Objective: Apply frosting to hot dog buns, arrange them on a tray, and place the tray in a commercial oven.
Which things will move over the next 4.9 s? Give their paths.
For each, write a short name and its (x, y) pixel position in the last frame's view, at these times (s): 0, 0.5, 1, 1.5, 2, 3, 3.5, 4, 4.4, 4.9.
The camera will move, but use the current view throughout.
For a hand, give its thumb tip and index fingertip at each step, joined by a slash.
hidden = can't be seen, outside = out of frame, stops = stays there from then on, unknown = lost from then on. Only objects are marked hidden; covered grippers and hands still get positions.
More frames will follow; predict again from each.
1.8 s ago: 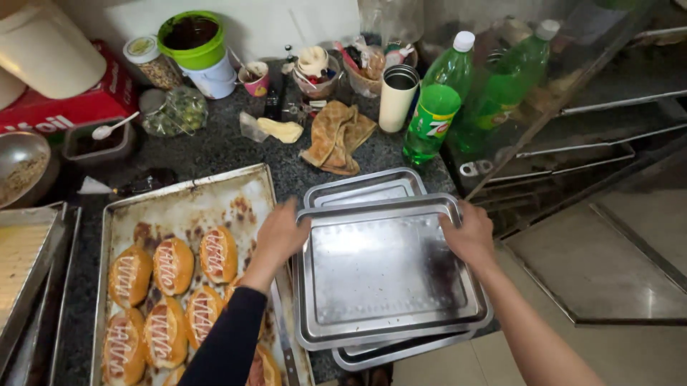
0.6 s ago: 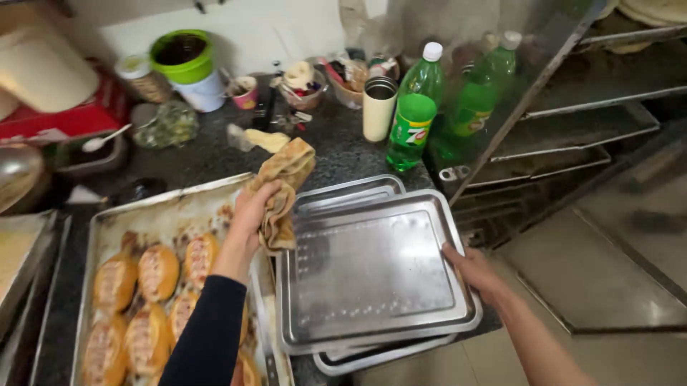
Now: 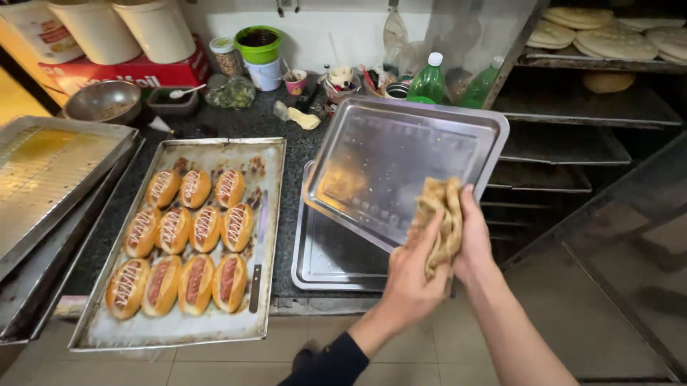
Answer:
small steel serving tray: (399, 172) (427, 199) (409, 204) (418, 225) (439, 205) (437, 216) (444, 202) (426, 239) (377, 229) (359, 235)
tan checked cloth: (440, 223) (364, 220) (406, 187) (393, 183) (360, 191) (365, 157) (320, 219) (314, 125) (323, 137) (323, 137)
left hand: (436, 266)/(429, 205) (361, 248)/(349, 209) (399, 211)/(392, 168) (385, 204)/(371, 171) (360, 191)/(339, 153) (372, 180)/(351, 142) (311, 212)/(306, 193) (317, 136)/(315, 135) (297, 205)/(289, 200) (293, 220)/(279, 213)
right hand: (468, 189)/(443, 189) (491, 199)/(470, 188) (468, 205)/(446, 197) (485, 234)/(463, 220) (527, 219)/(487, 211) (500, 257)/(503, 230) (505, 233)/(508, 213) (506, 264)/(505, 257) (448, 227)/(446, 234) (425, 224)/(430, 228)

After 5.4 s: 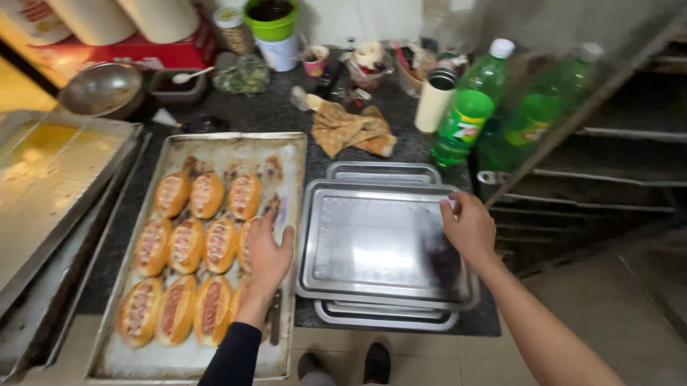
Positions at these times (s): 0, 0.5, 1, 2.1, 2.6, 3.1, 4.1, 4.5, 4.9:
frosted hot dog bun: (206, 194) (206, 194) (201, 182) (322, 193) (328, 197) (322, 204) stops
frosted hot dog bun: (244, 196) (244, 196) (244, 196) (244, 196) (244, 196) (246, 186) (372, 204) (369, 201) (359, 208)
left hand: (288, 228)/(274, 209) (155, 211)/(123, 188) (201, 191)/(171, 163) (319, 211)/(306, 155) (334, 213)/(314, 163) (258, 196)/(221, 160) (373, 218)/(369, 168) (374, 215)/(361, 163) (161, 225)/(123, 186)
right hand: (443, 201)/(453, 199) (299, 179)/(304, 174) (271, 190)/(277, 188) (373, 203)/(374, 202) (371, 205)/(372, 206) (336, 188)/(335, 188) (390, 228)/(390, 218) (386, 219)/(388, 211) (285, 183)/(281, 183)

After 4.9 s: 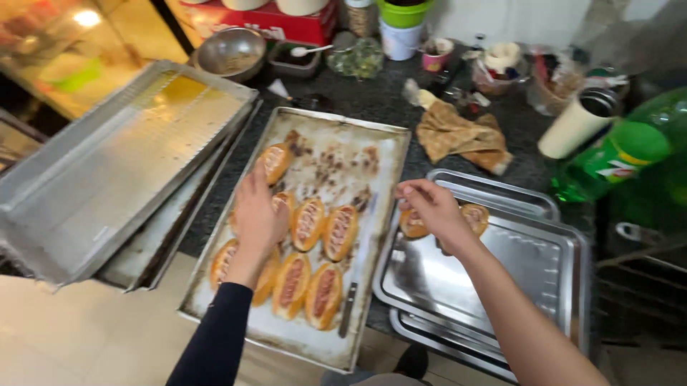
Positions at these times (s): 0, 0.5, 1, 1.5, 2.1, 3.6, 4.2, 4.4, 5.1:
frosted hot dog bun: (256, 206) (256, 203) (256, 197) (457, 216) (522, 246) (514, 245) stops
frosted hot dog bun: (281, 211) (281, 211) (281, 211) (281, 211) (281, 211) (283, 200) (548, 240) (599, 266) (565, 262)
left hand: (280, 202)/(259, 158) (253, 229)/(241, 177) (258, 216)/(229, 162) (455, 244)/(443, 166) (542, 278)/(542, 217) (292, 220)/(261, 170) (550, 267)/(554, 190) (595, 293)/(616, 227) (495, 217)/(490, 165)
right hand: (409, 189)/(400, 188) (358, 199)/(354, 199) (380, 207)/(375, 204) (529, 235)/(515, 231) (541, 264)/(536, 258) (449, 203)/(443, 199) (634, 255)/(625, 248) (667, 290)/(654, 281) (576, 226)/(562, 222)

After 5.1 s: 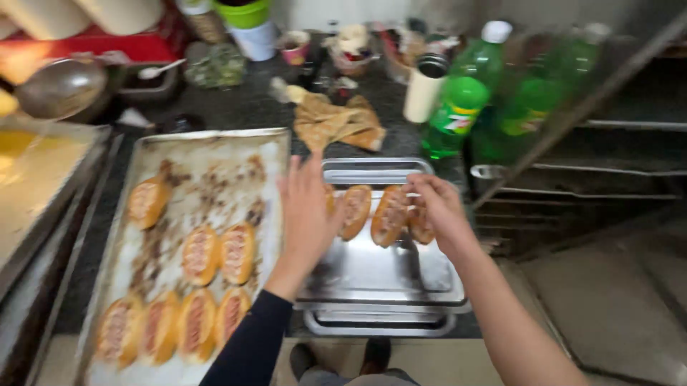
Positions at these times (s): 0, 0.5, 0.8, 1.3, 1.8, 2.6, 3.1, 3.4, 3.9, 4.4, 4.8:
frosted hot dog bun: (201, 254) (201, 254) (195, 246) (252, 243) (308, 254) (300, 271) stops
frosted hot dog bun: (237, 253) (237, 253) (237, 253) (237, 253) (237, 253) (240, 239) (246, 224) (348, 253) (354, 260) (343, 272) (343, 272)
left hand: (343, 197)/(317, 151) (202, 272)/(158, 226) (201, 267)/(165, 222) (255, 264)/(214, 210) (309, 282)/(289, 225) (251, 257)/(206, 216) (253, 248)/(205, 198) (350, 280)/(324, 213) (363, 284)/(344, 228) (142, 273)/(86, 244) (115, 381)/(56, 327)
right hand: (418, 180)/(409, 179) (281, 195)/(276, 196) (286, 209)/(281, 210) (343, 198)/(337, 199) (348, 209)/(344, 211) (330, 212)/(325, 213) (375, 217)/(367, 216) (402, 212)/(394, 213) (399, 215)/(391, 217) (272, 212)/(266, 214) (167, 250)/(167, 255)

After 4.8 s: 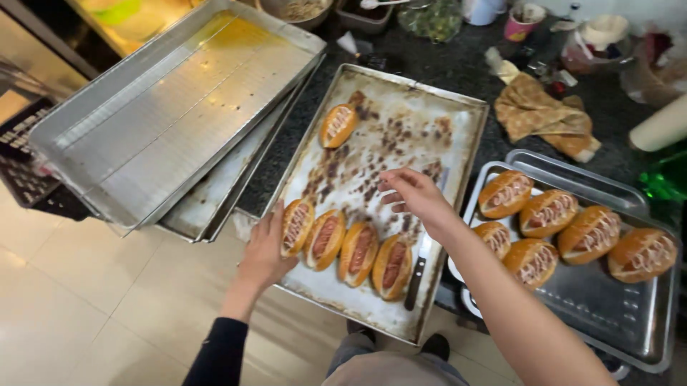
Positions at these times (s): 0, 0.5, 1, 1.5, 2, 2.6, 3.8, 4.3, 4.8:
frosted hot dog bun: (295, 226) (299, 221) (415, 214) (618, 304) (577, 289) stops
frosted hot dog bun: (339, 124) (339, 124) (339, 124) (339, 124) (339, 124) (339, 121) outside outside (684, 325)
left hand: (295, 261)/(277, 198) (299, 243)/(282, 191) (429, 245)/(408, 172) (617, 331)/(660, 268) (599, 292)/(614, 235) (348, 135)/(325, 89) outside (682, 362)/outside (465, 206)/(447, 203)
right hand: (390, 175)/(381, 179) (392, 190)/(383, 193) (539, 203)/(521, 201) outside/(686, 257) (650, 230)/(627, 223) (468, 134)/(457, 135) outside (683, 306)/(672, 301) (680, 289)/(645, 285)

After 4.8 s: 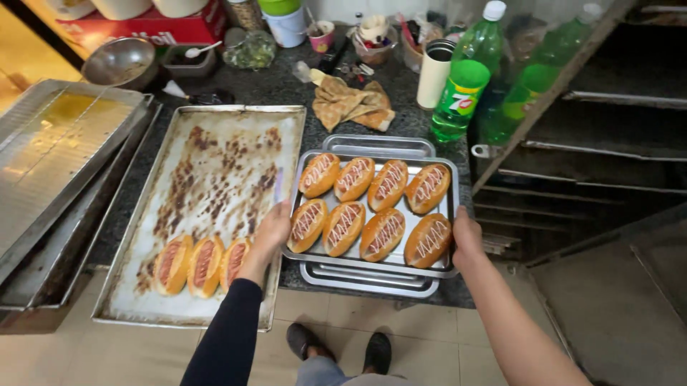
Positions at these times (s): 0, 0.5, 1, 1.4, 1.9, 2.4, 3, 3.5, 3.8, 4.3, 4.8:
small steel serving tray: (372, 212) (317, 202) outside outside outside outside outside hidden hidden hidden hidden
left hand: (285, 200)/(281, 203) (208, 204)/(223, 210) outside outside outside unknown
right hand: (460, 205)/(446, 212) (436, 165)/(409, 180) (103, 175)/(113, 195) outside outside outside outside outside outside outside outside

